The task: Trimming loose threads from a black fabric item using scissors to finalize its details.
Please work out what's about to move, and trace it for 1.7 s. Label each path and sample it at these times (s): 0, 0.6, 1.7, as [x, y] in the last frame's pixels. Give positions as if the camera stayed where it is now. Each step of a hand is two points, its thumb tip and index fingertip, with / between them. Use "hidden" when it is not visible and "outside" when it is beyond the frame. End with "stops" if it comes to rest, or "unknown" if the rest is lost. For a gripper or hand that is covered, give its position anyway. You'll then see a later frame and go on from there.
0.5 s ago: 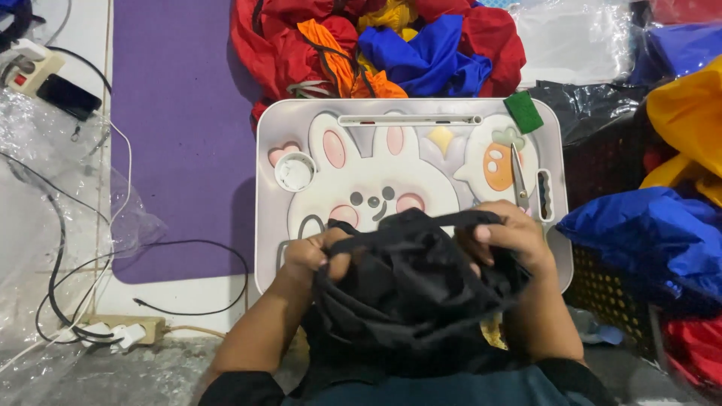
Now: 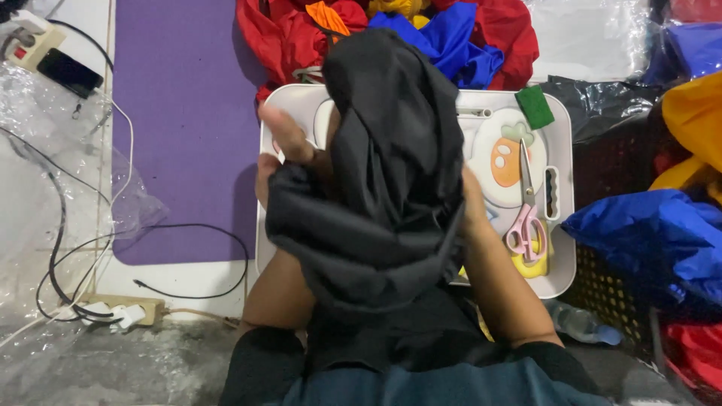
black fabric item: [375, 169] [339, 116] [431, 181]
left hand: [322, 190]/[332, 136] [261, 105]/[213, 50] [371, 210]/[342, 145]
right hand: [481, 165]/[453, 157] [367, 270]/[391, 231] [576, 154]/[586, 142]

